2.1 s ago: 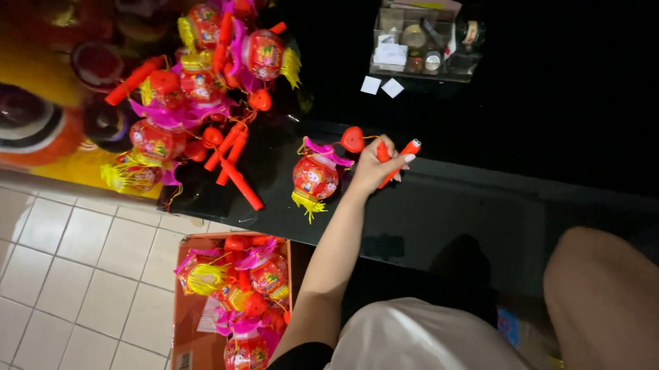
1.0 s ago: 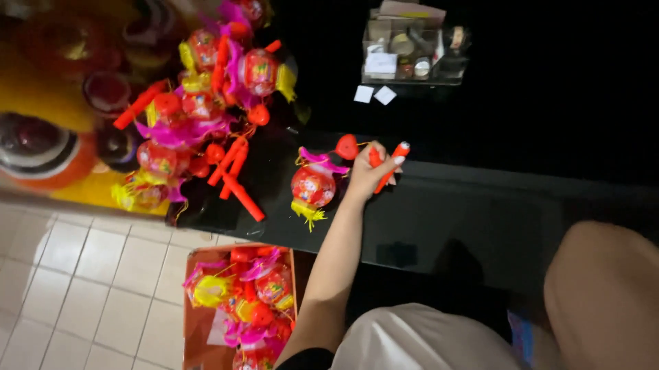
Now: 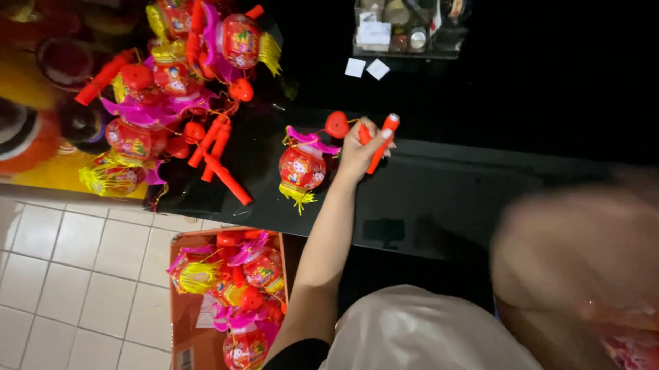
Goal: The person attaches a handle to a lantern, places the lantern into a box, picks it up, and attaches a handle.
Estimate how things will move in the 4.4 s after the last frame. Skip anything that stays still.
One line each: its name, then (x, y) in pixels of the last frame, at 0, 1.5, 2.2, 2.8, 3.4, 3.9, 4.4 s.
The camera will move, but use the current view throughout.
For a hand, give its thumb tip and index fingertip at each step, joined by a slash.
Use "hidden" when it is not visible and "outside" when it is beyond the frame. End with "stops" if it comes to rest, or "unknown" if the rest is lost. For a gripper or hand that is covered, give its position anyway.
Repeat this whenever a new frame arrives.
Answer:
red tube lantern handle: (382, 144) (403, 140) (400, 138) (405, 148) (409, 146) (407, 136) (404, 147)
left hand: (386, 135)/(372, 138) (388, 121)/(386, 106) (388, 117)/(392, 106) (388, 120)/(393, 105) (392, 124)/(399, 106) (392, 121)/(393, 106) (392, 126)/(393, 112)
right hand: (577, 203)/(540, 155) (407, 136)/(396, 137) (402, 136)/(396, 131) (405, 135)/(395, 139) (409, 131)/(399, 145) (399, 137)/(400, 130) (404, 132)/(397, 141)

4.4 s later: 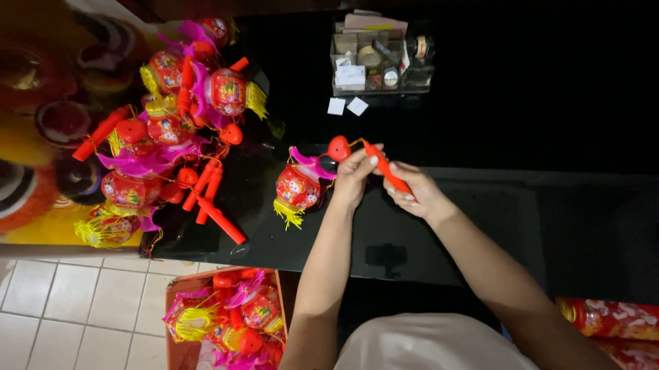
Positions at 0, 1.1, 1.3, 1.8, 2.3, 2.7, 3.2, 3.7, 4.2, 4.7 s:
right hand: (390, 164)/(384, 172) (388, 163)/(386, 181) (389, 161)/(386, 175) (388, 164)/(383, 166) (396, 162)/(389, 184) (388, 167)/(386, 183) (388, 172)/(399, 162) (393, 162)/(392, 172) (383, 172)/(390, 166) (385, 171)/(384, 167)

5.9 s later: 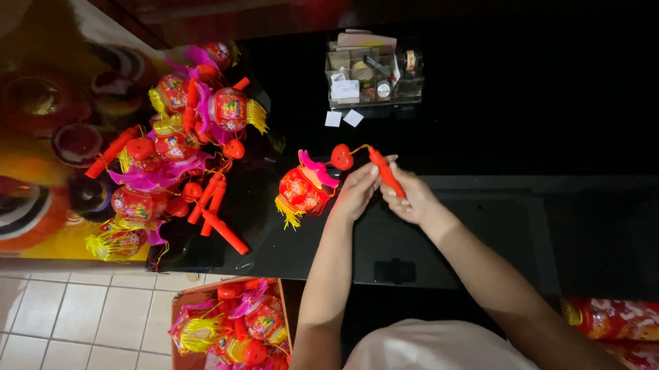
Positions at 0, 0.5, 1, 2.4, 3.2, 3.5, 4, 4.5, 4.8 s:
red lantern with pink top and yellow tassel: (304, 191) (313, 187) (347, 186) (365, 210) (362, 200) (366, 201) (377, 205) (375, 204) (372, 222)
red tube lantern handle: (390, 179) (394, 169) (394, 176) (400, 197) (394, 197) (398, 197) (419, 192) (417, 200) (413, 202)
left hand: (379, 169)/(390, 161) (307, 164)/(278, 149) (331, 172)/(337, 173) (347, 199)/(358, 188) (355, 197)/(347, 180) (372, 213)/(354, 181) (375, 226)/(370, 201) (377, 238)/(357, 177) (366, 244)/(363, 208)
right hand: (389, 162)/(385, 180) (395, 153)/(385, 170) (388, 157)/(385, 162) (393, 173)/(387, 184) (382, 188)/(379, 181) (385, 194)/(380, 181) (418, 220)/(406, 206) (414, 211)/(411, 192) (414, 202)/(403, 188)

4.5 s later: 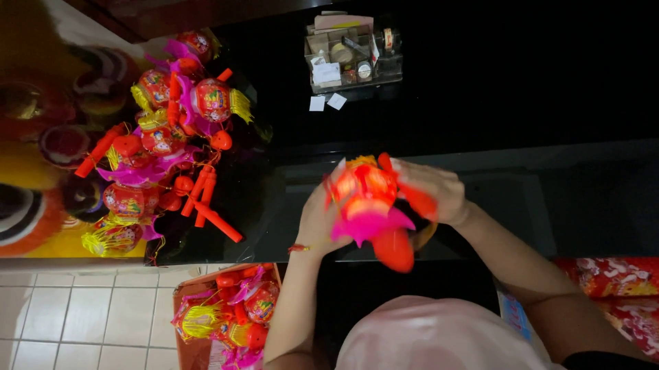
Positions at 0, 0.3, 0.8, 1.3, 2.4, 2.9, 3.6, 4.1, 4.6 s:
red lantern with pink top and yellow tassel: (364, 193) (364, 211) (349, 193) (357, 194) (360, 204) (360, 207) (343, 192) (302, 197) (300, 196)
red tube lantern handle: (404, 186) (403, 189) (401, 178) (402, 185) (417, 182) (393, 188) (394, 180) (387, 183) (399, 176)
left hand: (368, 226)/(344, 167) (359, 233)/(354, 199) (325, 197)/(347, 185) (332, 196)/(354, 190) (337, 204)/(355, 193) (374, 233)/(356, 188) (356, 203)/(334, 178) (328, 196)/(308, 193) (381, 149)/(394, 146)
right hand: (402, 197)/(397, 178) (404, 188)/(392, 176) (402, 160)/(384, 176) (403, 164)/(388, 180) (421, 161)/(406, 183) (393, 199)/(385, 185) (393, 166)/(380, 160) (383, 171)/(373, 180) (397, 164)/(387, 177)

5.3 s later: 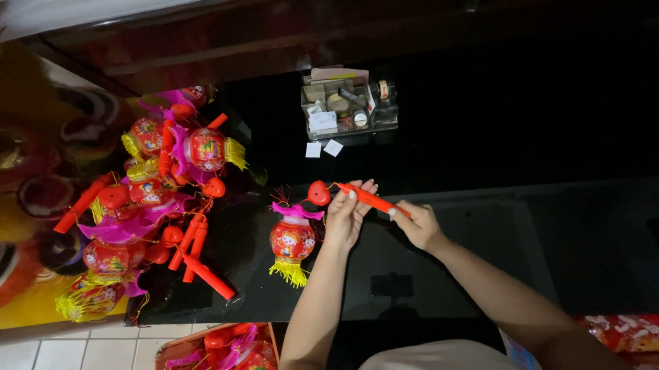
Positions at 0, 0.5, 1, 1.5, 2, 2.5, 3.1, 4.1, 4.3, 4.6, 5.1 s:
red tube lantern handle: (377, 202) (383, 200) (383, 200) (388, 199) (389, 200) (390, 200) (387, 204) (374, 183) (397, 156) (365, 191) (366, 187)
blue and white batteries: hidden hidden hidden hidden hidden hidden hidden (365, 209) (368, 202) (362, 199) (361, 192)
left hand: (356, 191)/(361, 180) (361, 193)/(363, 182) (355, 188)/(360, 181) (360, 188)/(364, 181) (362, 187)/(367, 182) (362, 184)/(370, 182) (354, 178)/(363, 188) (359, 175)/(380, 179) (359, 177)/(377, 179) (349, 179)/(363, 175) (345, 177)/(351, 179)
right hand: (393, 210)/(391, 217) (405, 204)/(403, 211) (394, 212)/(399, 200) (396, 207)/(401, 191) (392, 207)/(394, 193) (394, 205)/(394, 194) (390, 210)/(390, 199) (372, 173)/(381, 175) (401, 143)/(398, 147) (358, 200)/(363, 180) (363, 200)/(363, 181)

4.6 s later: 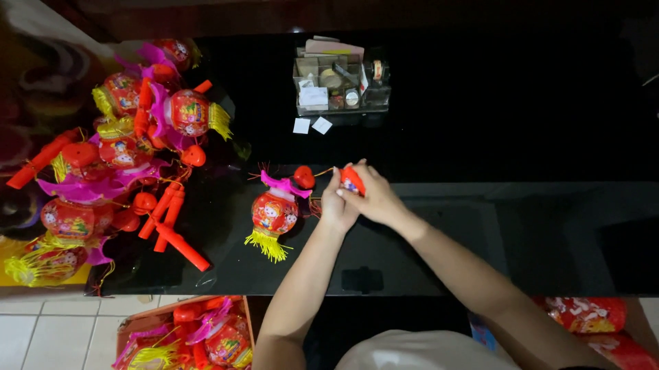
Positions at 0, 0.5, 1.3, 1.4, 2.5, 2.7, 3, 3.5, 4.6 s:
red tube lantern handle: (353, 180) (354, 176) (364, 167) (371, 166) (363, 187) (366, 187) (364, 186) (365, 185) (364, 180)
blue and white batteries: (349, 187) (348, 181) (354, 175) (356, 174) stops
left hand: (337, 166)/(351, 164) (334, 164)/(340, 167) (336, 164)/(333, 157) (339, 165)/(335, 156) (334, 163)/(335, 156) (339, 166)/(337, 157) (337, 165)/(335, 157) (340, 165)/(338, 161) (336, 166)/(334, 154)
right hand: (346, 187)/(352, 168) (350, 188)/(351, 170) (357, 167)/(359, 155) (362, 166)/(363, 152) (367, 194)/(368, 191) (368, 194)/(368, 184) (368, 195)/(367, 180) (368, 193)/(369, 183) (372, 190)/(376, 188)

